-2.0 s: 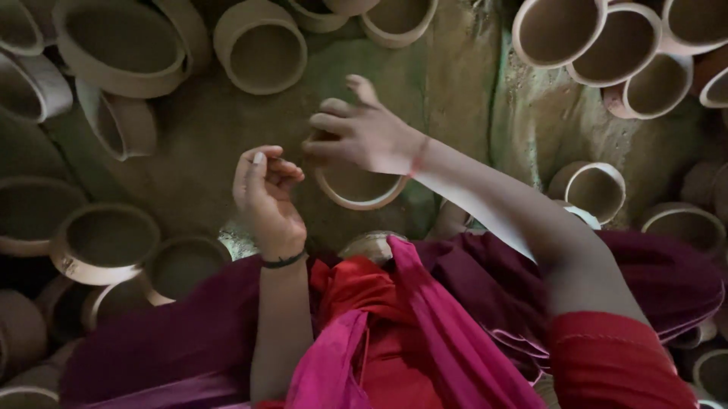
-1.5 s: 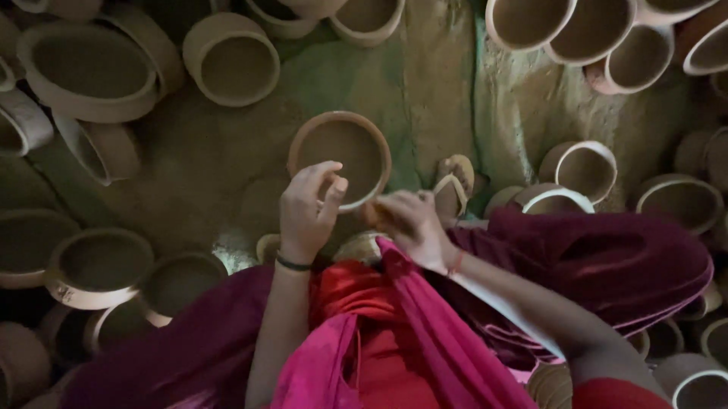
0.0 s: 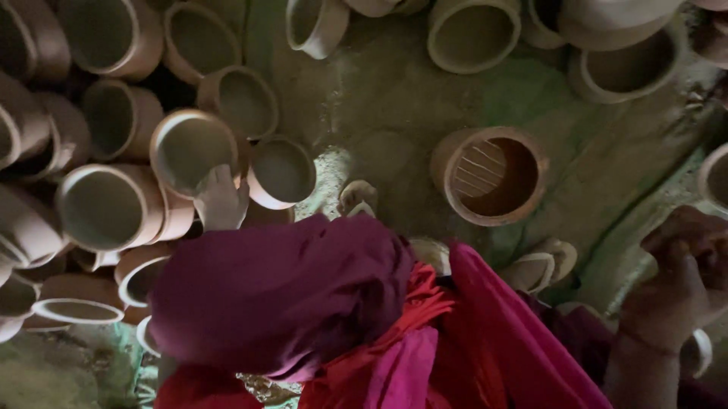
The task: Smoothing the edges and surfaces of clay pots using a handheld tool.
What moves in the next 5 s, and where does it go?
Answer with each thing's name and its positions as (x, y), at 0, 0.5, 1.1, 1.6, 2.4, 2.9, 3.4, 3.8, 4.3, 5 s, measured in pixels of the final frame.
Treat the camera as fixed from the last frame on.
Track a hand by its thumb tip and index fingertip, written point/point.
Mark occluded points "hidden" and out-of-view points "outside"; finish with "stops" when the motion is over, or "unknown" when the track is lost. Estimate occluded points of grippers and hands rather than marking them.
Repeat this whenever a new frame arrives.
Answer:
shallow clay pot: (197, 155) (228, 183) stops
shallow clay pot: (474, 32) (474, 32) (485, 43) (459, 99) (515, 226) (520, 230) (531, 226) (543, 239) (528, 219) (538, 215)
small brown smoothing sponge: (678, 234) (675, 238) (639, 266) (610, 244) (531, 211) (500, 230) (485, 268) (492, 215) (507, 286) (561, 259)
left hand: (243, 180)/(226, 174) (263, 106)/(248, 68) (404, 21)/(428, 19) (408, 47)/(418, 56) (414, 177)/(450, 172) (395, 181)/(454, 188) (389, 179)/(453, 180) (397, 182)/(461, 189) (407, 191)/(434, 180) (416, 185)/(444, 176)
right hand: (663, 247)/(665, 253) (663, 253)/(683, 236) (643, 280)/(661, 257) (620, 259)/(638, 229) (529, 229)/(543, 209) (498, 242)/(502, 214) (490, 273)/(473, 278) (495, 243)/(481, 227) (492, 290)/(497, 293) (554, 272)/(560, 260)

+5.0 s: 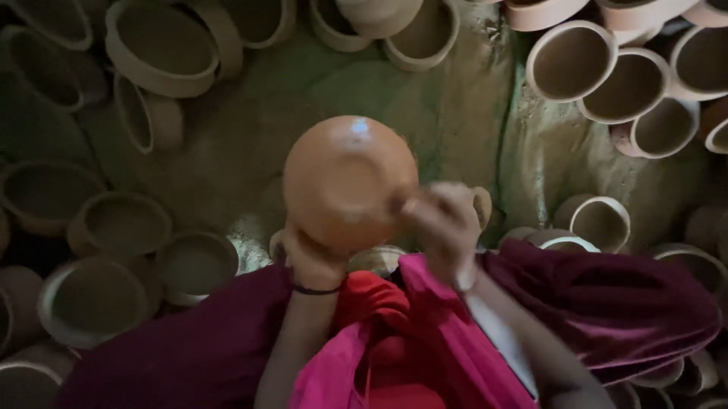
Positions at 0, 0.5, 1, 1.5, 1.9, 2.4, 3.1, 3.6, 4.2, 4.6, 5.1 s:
shallow clay pot: (350, 183) (348, 185) (350, 204) (363, 213) (373, 217) (378, 221) (374, 230) (366, 221) (379, 235) (356, 234) (380, 233)
small brown smoothing sponge: (404, 203) (402, 206) (389, 178) (360, 165) (381, 158) (379, 180) (366, 248) (363, 254) (383, 194) (380, 328) (382, 183)
left hand: (288, 208)/(313, 186) (281, 212)/(309, 188) (290, 207)/(329, 184) (296, 229)/(368, 210) (313, 246)/(378, 223) (317, 225)/(386, 205) (308, 233)/(382, 222) (299, 208)/(375, 198) (327, 244)/(389, 231) (311, 296)/(365, 262) (316, 252)/(396, 231)
right hand: (409, 216)/(400, 206) (409, 223)/(401, 211) (393, 205)/(383, 187) (368, 186)/(350, 171) (389, 184)/(361, 162) (380, 200)/(360, 185) (379, 238)/(361, 232) (372, 276)/(356, 280) (393, 212)/(368, 198) (389, 324)/(378, 326) (385, 202)/(364, 184)

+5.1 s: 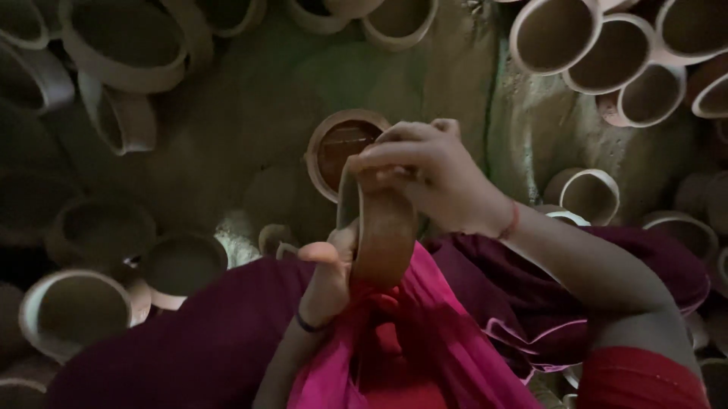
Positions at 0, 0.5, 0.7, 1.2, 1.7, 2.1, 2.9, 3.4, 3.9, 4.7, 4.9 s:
shallow clay pot: (377, 224) (366, 225) (364, 226) (363, 218) (378, 224) (376, 218) (367, 158) (367, 158) (367, 158) (365, 156) (276, 172)
small brown smoothing sponge: (377, 173) (377, 186) (370, 253) (362, 239) (373, 239) (402, 155) (405, 118) (403, 194) (382, 116) (493, 140) (495, 135)
left hand: (313, 245)/(394, 223) (316, 236)/(389, 203) (304, 213)/(378, 196) (304, 211)/(380, 192) (317, 226)/(396, 212) (292, 256)/(352, 239) (301, 144)/(335, 137) (240, 153)/(267, 145) (274, 147)/(297, 149) (362, 207)/(364, 204) (283, 231)/(294, 197)
right hand: (380, 192)/(358, 174) (382, 207)/(369, 203) (376, 255)/(361, 263) (379, 249)/(359, 244) (382, 246)/(370, 251) (406, 149)/(395, 143) (404, 123)/(407, 110) (418, 205)/(390, 197) (389, 136)/(368, 119) (498, 151)/(509, 122) (497, 147)/(504, 125)

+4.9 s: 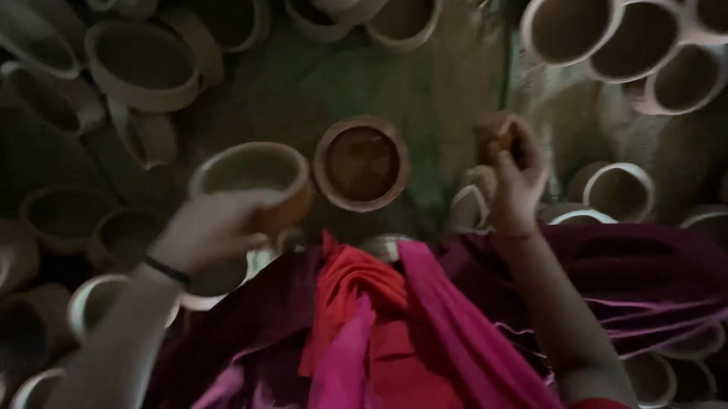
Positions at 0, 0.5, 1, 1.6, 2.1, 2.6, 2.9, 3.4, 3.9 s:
shallow clay pot: (253, 189) (96, 228) outside (31, 242) (76, 191) stops
shallow clay pot: (143, 134) (143, 134) (143, 134) (143, 134) (143, 134) (116, 139) (149, 158) (153, 177) (204, 233)
small brown smoothing sponge: (494, 137) (510, 140) (506, 127) (510, 134) (515, 148) (356, 197) (357, 177) (364, 175) (364, 170)
left hand: (272, 242)/(285, 207) (131, 275)/(118, 247) (73, 283)/(39, 290) (86, 269)/(67, 262) (108, 214)/(99, 193) (158, 126)/(153, 125) (157, 142)/(158, 150) (123, 155)/(145, 149) (180, 243)/(210, 207)
right hand: (496, 150)/(503, 127) (513, 147)/(498, 150) (513, 148)/(500, 148) (510, 145)/(516, 124) (522, 163)/(526, 133) (373, 203)/(361, 184) (368, 190)/(362, 172) (365, 195)/(361, 166) (364, 184)/(352, 179)

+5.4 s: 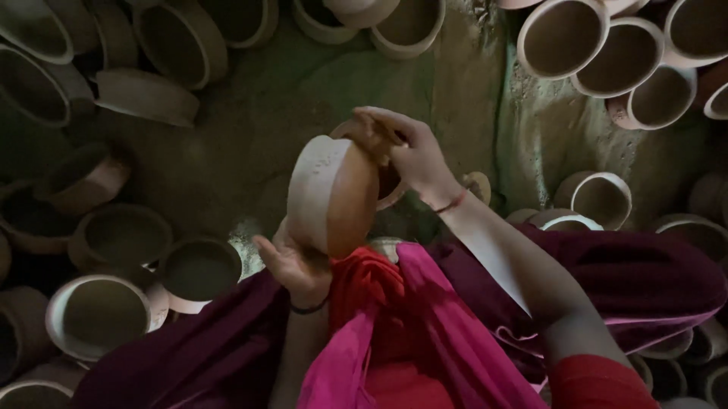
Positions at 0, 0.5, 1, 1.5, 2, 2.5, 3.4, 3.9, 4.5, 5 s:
shallow clay pot: (332, 197) (344, 186) (330, 186) (354, 217) (359, 220) (339, 197) (361, 222) (361, 220) (355, 224) (367, 215)
small brown smoothing sponge: (373, 134) (402, 202) (396, 194) (371, 154) (384, 160) (383, 230) (365, 202) (361, 223) (385, 215) (367, 276)
left hand: (251, 243)/(311, 216) (263, 224)/(306, 192) (283, 220)/(299, 193) (282, 221)/(314, 198) (287, 217)/(317, 201) (265, 238)/(335, 194) (294, 249)/(359, 230) (297, 238)/(369, 216) (302, 235)/(369, 217) (290, 240)/(374, 217)
right hand: (374, 157)/(354, 118) (396, 225)/(397, 204) (399, 209)/(394, 193) (389, 183)/(357, 177) (410, 165)/(379, 154) (373, 258)/(366, 254) (374, 224)/(348, 212) (375, 228)/(354, 223) (385, 261)/(392, 261) (375, 261)/(360, 259)

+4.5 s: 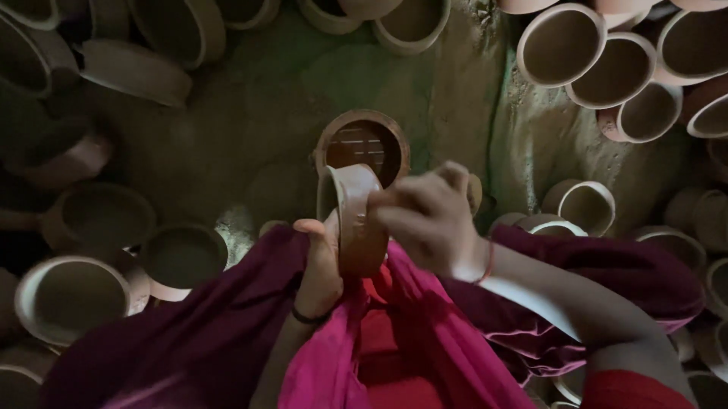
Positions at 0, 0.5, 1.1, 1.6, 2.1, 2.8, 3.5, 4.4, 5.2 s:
shallow clay pot: (353, 219) (366, 210) (366, 225) (361, 225) (370, 220) (373, 226) (367, 227) (357, 217) (370, 218)
small brown smoothing sponge: (382, 211) (365, 271) (363, 248) (359, 243) (385, 180) (376, 257) (363, 239) (355, 268) (398, 148)
left hand: (298, 228)/(365, 212) (286, 232)/(371, 213) (300, 219)/(375, 209) (291, 213)/(367, 195) (306, 236)/(384, 224) (296, 233)/(369, 225) (299, 228)/(376, 215) (288, 234)/(364, 207) (288, 239)/(372, 228)
right hand: (380, 257)/(387, 258) (374, 257)/(359, 255) (371, 234)/(358, 238) (360, 245)/(355, 245) (375, 206)/(364, 200) (379, 272)/(374, 276) (367, 232)/(355, 236) (364, 282)/(356, 279) (389, 147)/(378, 141)

